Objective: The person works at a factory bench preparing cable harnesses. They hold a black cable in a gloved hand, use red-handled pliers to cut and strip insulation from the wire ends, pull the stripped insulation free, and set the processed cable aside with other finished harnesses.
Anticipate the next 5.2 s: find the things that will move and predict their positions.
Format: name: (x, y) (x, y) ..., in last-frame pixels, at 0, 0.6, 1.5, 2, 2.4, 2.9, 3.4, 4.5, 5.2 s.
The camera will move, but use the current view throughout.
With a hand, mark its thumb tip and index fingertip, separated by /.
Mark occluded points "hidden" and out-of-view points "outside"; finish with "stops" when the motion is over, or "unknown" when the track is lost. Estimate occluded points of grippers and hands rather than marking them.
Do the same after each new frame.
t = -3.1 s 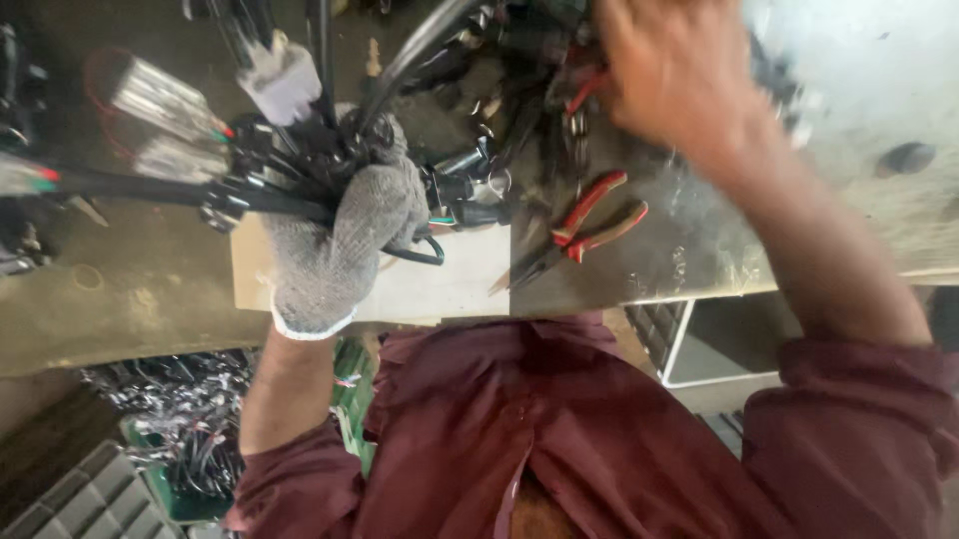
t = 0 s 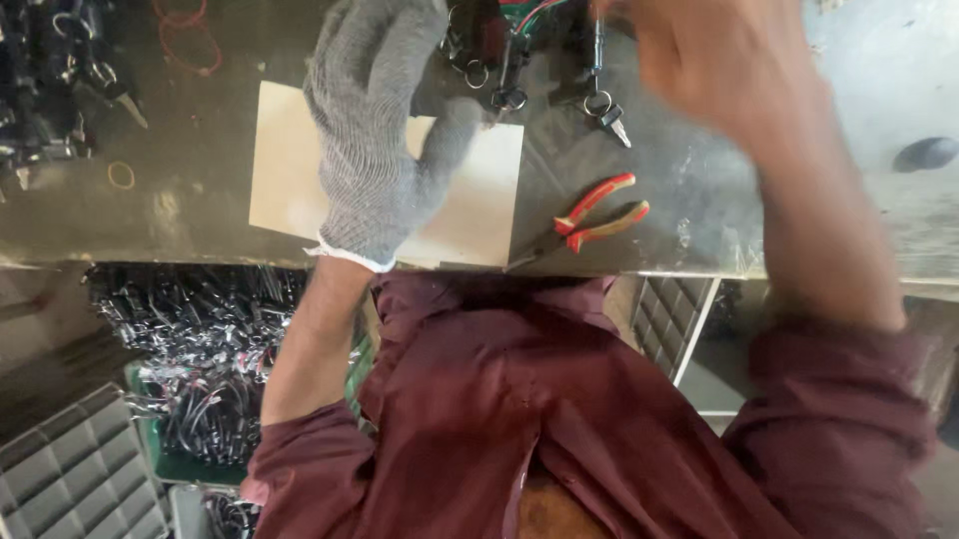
red-handled pliers: (577, 228) (577, 228) (577, 228) (577, 228) (577, 228) (577, 228) (577, 228) (577, 228) (637, 203)
black key-switch cable harness: hidden hidden (610, 320) (602, 273) (477, 140) (412, 204) (433, 160) (529, 236) (538, 136)
left hand: (478, 116)/(443, 36) (551, 235)/(565, 213) (592, 356)/(595, 327) (565, 308)/(565, 270) (509, 175)/(508, 143) (535, 236)/(522, 200) (524, 227)/(521, 174) (526, 249)/(534, 240) (504, 199)/(524, 169)
right hand: (665, 32)/(632, 31) (567, 260)/(563, 241) (720, 293)/(635, 313) (870, 198)/(808, 178) (525, 234)/(528, 183) (552, 222)/(553, 177) (534, 226)/(544, 187) (524, 271)/(496, 224) (622, 230)/(643, 207)

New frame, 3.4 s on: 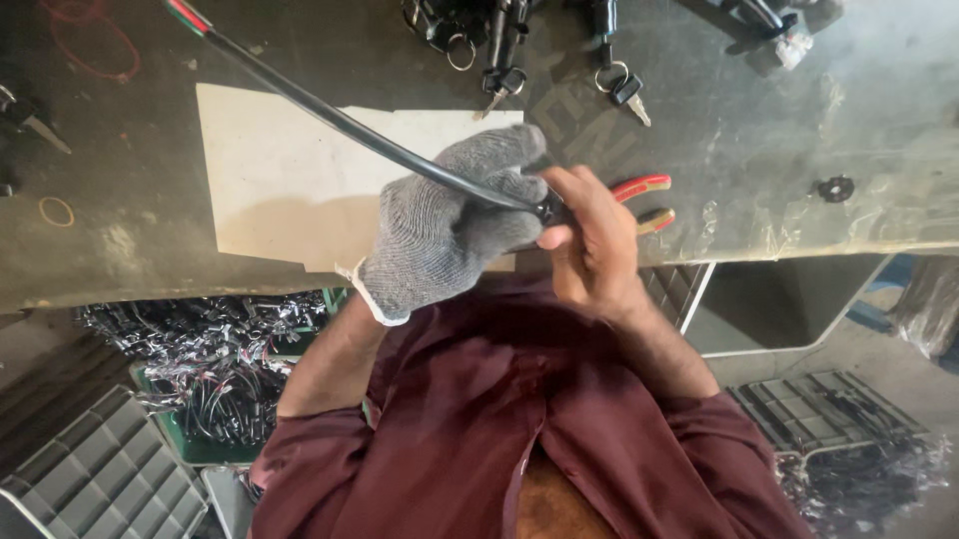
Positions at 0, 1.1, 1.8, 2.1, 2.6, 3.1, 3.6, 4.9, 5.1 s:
red-handled pliers: (641, 198) (641, 198) (654, 181) (590, 174) (572, 193) (576, 216) (553, 221) (577, 130) (577, 130)
black key-switch cable harness: (420, 165) (540, 239) (541, 132) (601, 186) (604, 168) (581, 155) (585, 132) (57, 44) (57, 44)
left hand: (529, 227)/(522, 166) (536, 262)/(545, 250) (506, 201)/(526, 165) (545, 270)/(546, 192) (538, 265)/(530, 149) (529, 245)/(502, 168) (517, 243)/(494, 169) (366, 77)/outside (425, 63)/outside
right hand: (540, 219)/(548, 172) (531, 265)/(494, 209) (636, 211)/(658, 180) (576, 170)/(571, 134) (540, 170)/(580, 163) (552, 208)/(581, 183) (537, 225)/(556, 189) unknown

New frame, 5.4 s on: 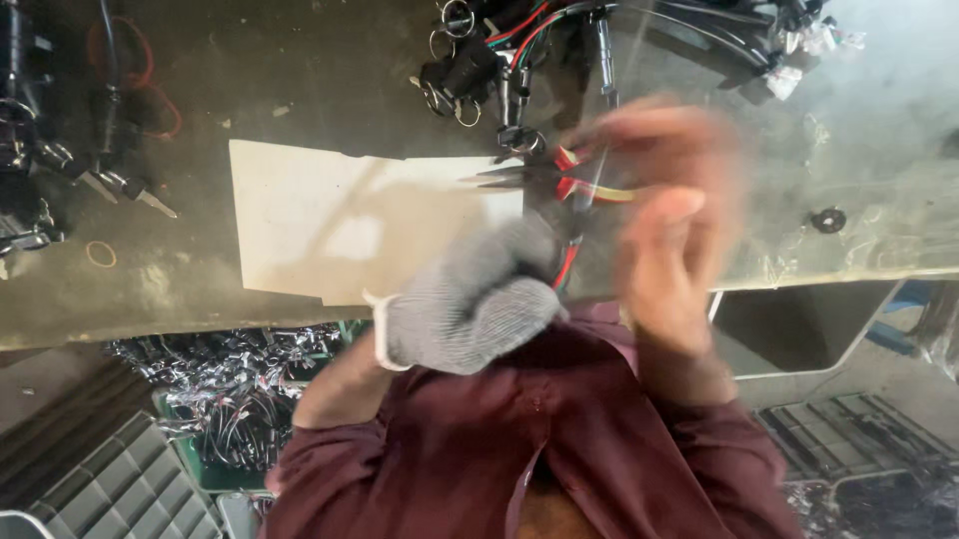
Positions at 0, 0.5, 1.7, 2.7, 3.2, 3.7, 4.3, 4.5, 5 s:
red-handled pliers: (566, 175) (566, 175) (566, 175) (566, 175) (566, 175) (566, 175) (566, 175) (566, 175) (692, 158)
black key-switch cable harness: (581, 210) (498, 267) (518, 216) (409, 213) (471, 162) (444, 185) (510, 151) (482, 146) (593, 195)
left hand: (531, 289)/(539, 279) (432, 206)/(441, 176) (527, 278)/(554, 265) (548, 262)/(520, 193) (545, 257)/(547, 211) (544, 278)/(559, 227) (537, 248)/(545, 213) (505, 221)/(522, 174) (514, 252)/(533, 215)
right hand: (619, 175)/(624, 112) (508, 290)/(506, 262) (567, 193)/(532, 154) (550, 248)/(545, 202) (551, 236)/(545, 224) (548, 256)/(517, 231) (550, 243)/(549, 192) (521, 267)/(560, 180) (714, 182)/(685, 133)

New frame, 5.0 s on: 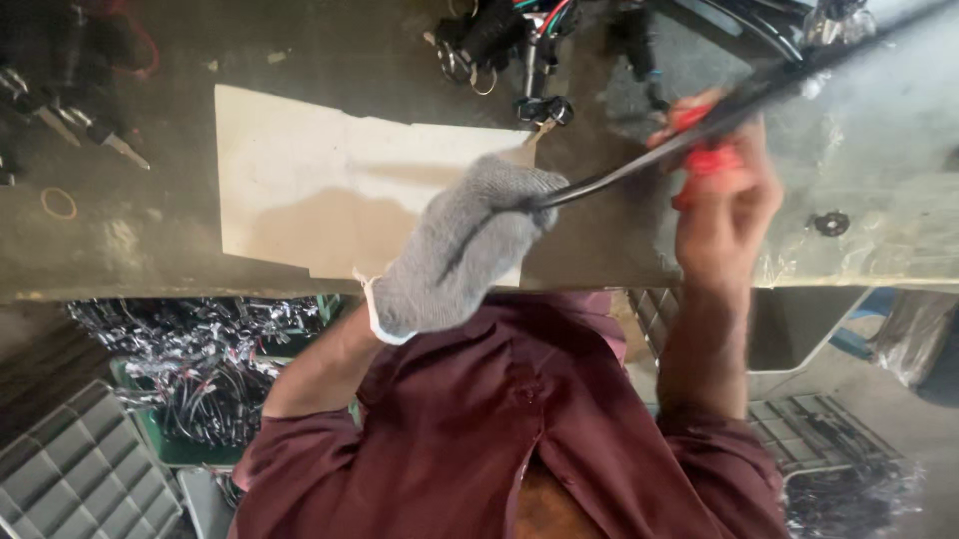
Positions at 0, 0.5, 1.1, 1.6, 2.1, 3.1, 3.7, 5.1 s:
red-handled pliers: (704, 150) (578, 238) (571, 233) (573, 235) (580, 247) (588, 177) stops
black key-switch cable harness: (614, 177) (629, 207) (588, 182) (611, 171) (650, 248) (152, 13) stops
black key-switch cable harness: hidden hidden hidden hidden hidden (618, 50) (647, 155) (629, 302)
left hand: (520, 233)/(542, 196) (548, 300)/(542, 177) (535, 265)/(503, 170) (498, 245)/(504, 183) (542, 333)/(568, 219) (449, 138)/(391, 21) (500, 263)/(512, 231) (566, 335)/(581, 322)
right hand: (727, 176)/(697, 125) (555, 207)/(566, 176) (539, 213)/(565, 191) (542, 238)/(570, 206) (500, 227)/(551, 215) (654, 50)/(621, 38) (563, 216)/(536, 183) outside/(943, 92)

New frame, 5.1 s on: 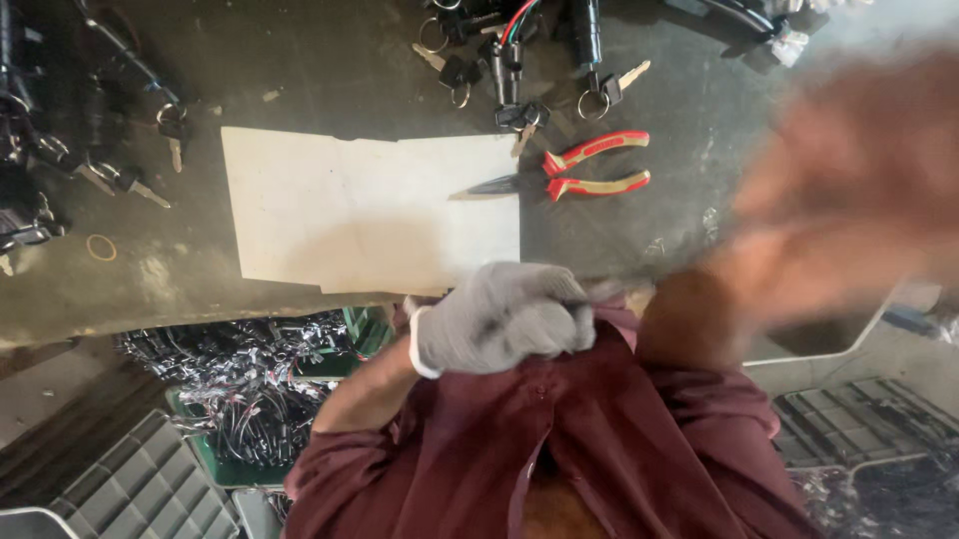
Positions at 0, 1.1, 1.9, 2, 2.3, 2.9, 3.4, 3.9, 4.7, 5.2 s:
red-handled pliers: (563, 175) (563, 175) (563, 175) (563, 175) (563, 175) (552, 176) (671, 197) (575, 210) (576, 235) (564, 236)
black key-switch cable harness: (614, 287) (393, 217) (460, 171) (437, 188) (420, 268) (403, 159) (579, 196) (592, 200) (581, 176) (620, 248)
left hand: (562, 327)/(581, 314) (525, 262)/(505, 204) (534, 275)/(523, 225) (535, 293)/(536, 224) (522, 333)/(539, 278) (454, 205)/(466, 165) (544, 270)/(553, 213) (550, 297)/(535, 188) (512, 252)/(512, 206) (546, 337)/(554, 230)
right hand: outside/(880, 41) (544, 249)/(542, 202) (536, 262)/(522, 250) (526, 263)/(499, 239) (533, 308)/(499, 298) (506, 260)/(546, 150) (589, 198)/(595, 173) (553, 184)/(578, 176) (577, 240)/(594, 221) (517, 242)/(552, 220)

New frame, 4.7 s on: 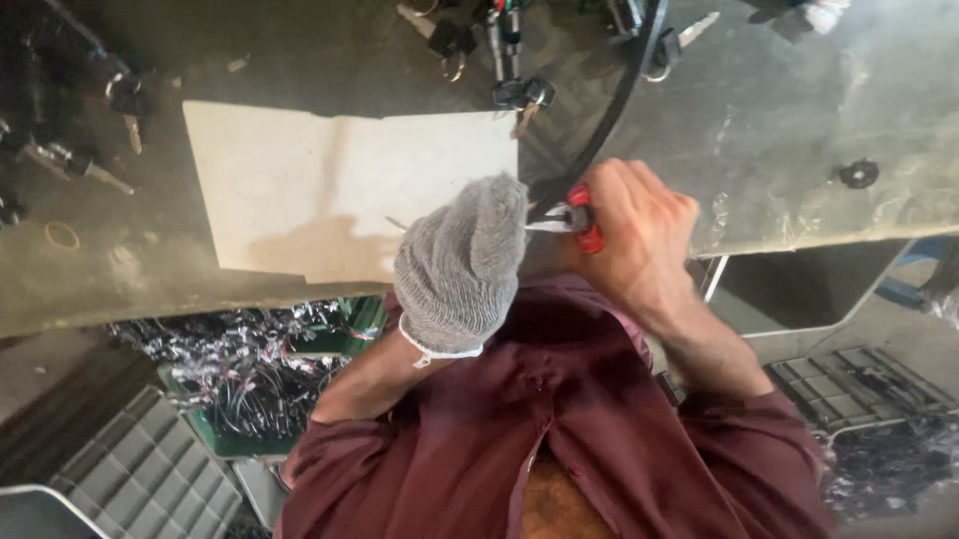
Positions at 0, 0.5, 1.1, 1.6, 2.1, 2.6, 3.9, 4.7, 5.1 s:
red-handled pliers: (577, 219) (565, 223) (552, 170) (581, 143) stops
black key-switch cable harness: (584, 157) (627, 244) (424, 172) (314, 126) (130, 49) stops
black key-switch cable harness: hidden hidden hidden hidden (591, 164) (461, 286) (501, 172) (408, 172) (433, 153)
left hand: (508, 236)/(509, 188) (544, 330)/(555, 219) (435, 203)/(415, 149) (322, 107)/(203, 15) (498, 252)/(528, 216) (415, 204)/(412, 167) (524, 237)/(517, 202) (543, 229)/(530, 182) (532, 218)/(515, 176)
right hand: (577, 222)/(596, 203) (514, 226)/(552, 204) (539, 187)/(565, 129) unknown

